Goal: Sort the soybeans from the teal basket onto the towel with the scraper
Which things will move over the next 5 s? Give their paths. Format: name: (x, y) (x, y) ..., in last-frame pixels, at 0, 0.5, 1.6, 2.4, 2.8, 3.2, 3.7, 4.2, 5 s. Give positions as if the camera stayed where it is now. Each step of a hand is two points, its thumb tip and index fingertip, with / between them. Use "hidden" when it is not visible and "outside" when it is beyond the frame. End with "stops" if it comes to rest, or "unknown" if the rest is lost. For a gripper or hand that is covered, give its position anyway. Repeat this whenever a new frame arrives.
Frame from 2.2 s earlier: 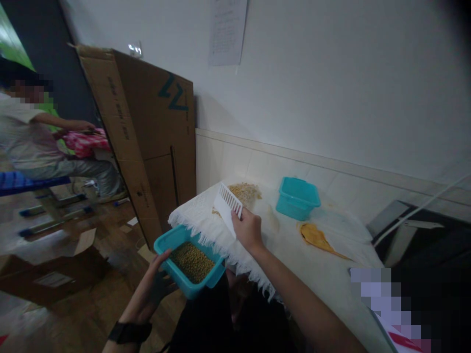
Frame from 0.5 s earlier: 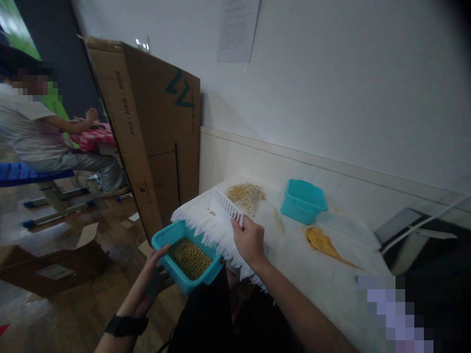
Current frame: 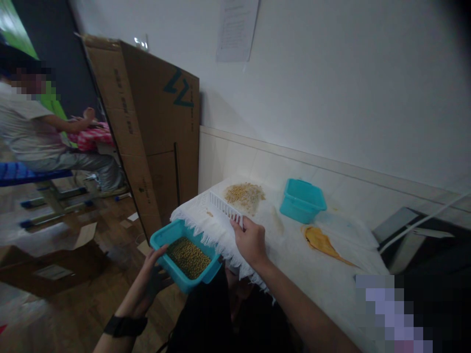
teal basket with soybeans: (186, 257) (182, 255) (188, 259) (188, 258) (188, 256) (189, 256) (200, 265) stops
white slotted scraper: (224, 212) (221, 205) (229, 203) (225, 206) (215, 215) (232, 204) stops
left hand: (170, 246)/(168, 243) (165, 245)/(164, 241) (171, 247)/(171, 245) (170, 246)/(169, 244) (170, 244)/(171, 242) (172, 245)/(172, 243) (182, 249)/(182, 249) stops
right hand: (234, 221)/(232, 228) (231, 213)/(227, 214) (237, 212)/(234, 219) (233, 216)/(230, 221) (227, 222)/(223, 226) (238, 214)/(236, 217) stops

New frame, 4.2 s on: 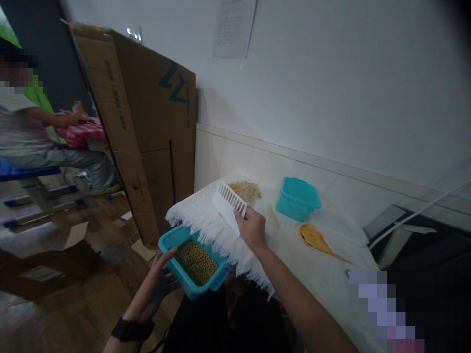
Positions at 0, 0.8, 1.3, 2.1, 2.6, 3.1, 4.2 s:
white slotted scraper: (229, 204) (228, 204) (229, 203) (220, 208) (219, 214) (234, 205) (224, 206)
right hand: (236, 210)/(234, 215) (234, 211)/(233, 217) (235, 212)/(234, 218) (227, 215)/(227, 220) (229, 217)/(227, 219) (240, 209)/(238, 215) (233, 214)/(232, 218)

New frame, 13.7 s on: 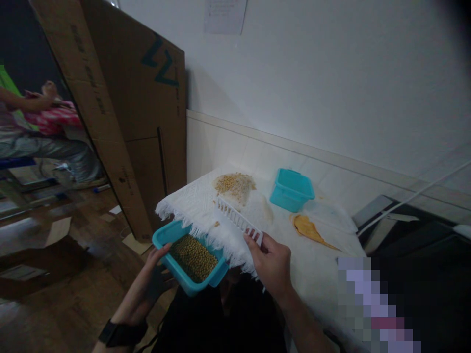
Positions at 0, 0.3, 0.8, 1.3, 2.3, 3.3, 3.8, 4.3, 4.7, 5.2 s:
teal basket with soybeans: (191, 259) (194, 260) (201, 263) stops
white slotted scraper: (237, 223) (225, 236) (256, 228) (252, 228) (261, 217) (250, 220) (242, 218) (242, 218) (243, 219) (236, 218)
left hand: (173, 245)/(173, 241) (176, 245)/(176, 243) (182, 246)/(181, 243) (180, 245)/(181, 243) stops
right hand: (247, 235)/(244, 241) (244, 245)/(239, 250) (268, 241)/(264, 243) (263, 240)/(259, 240) (270, 225)/(270, 235) (261, 228)/(259, 231) (254, 230)/(250, 229) (253, 228)/(251, 233) (253, 230)/(251, 239) (246, 230)/(245, 238)

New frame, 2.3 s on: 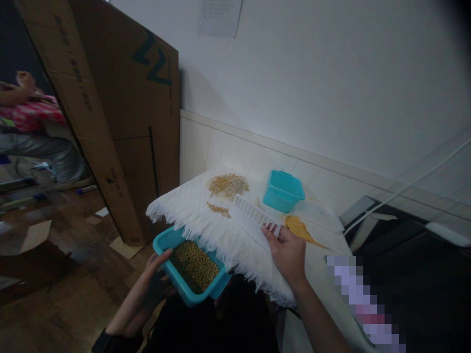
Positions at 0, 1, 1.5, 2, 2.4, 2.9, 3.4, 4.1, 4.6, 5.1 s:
white slotted scraper: (255, 219) (244, 221) (235, 220) (236, 219) (237, 220) (230, 219) (228, 221) (217, 235) (248, 224) (260, 220)
right hand: (263, 226)/(263, 235) (255, 229)/(253, 232) (248, 231)/(244, 230) (247, 229)/(244, 235) (247, 231)/(245, 240) (239, 231)/(238, 240) (237, 231)/(236, 241) (232, 240)/(228, 246) (256, 231)/(256, 232) (267, 225)/(266, 224)

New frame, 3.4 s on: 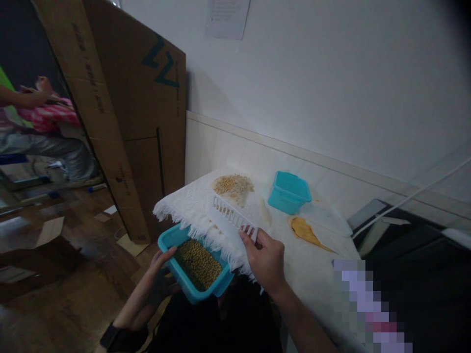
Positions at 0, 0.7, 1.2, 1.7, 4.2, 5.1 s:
white slotted scraper: (233, 222) (222, 234) (253, 224) (265, 221) (241, 210) (253, 221)
right hand: (242, 231)/(241, 241) (237, 240)/(233, 246) (261, 232)/(261, 233) (272, 226)/(271, 225) (251, 220)/(246, 215) (266, 230)/(261, 227)

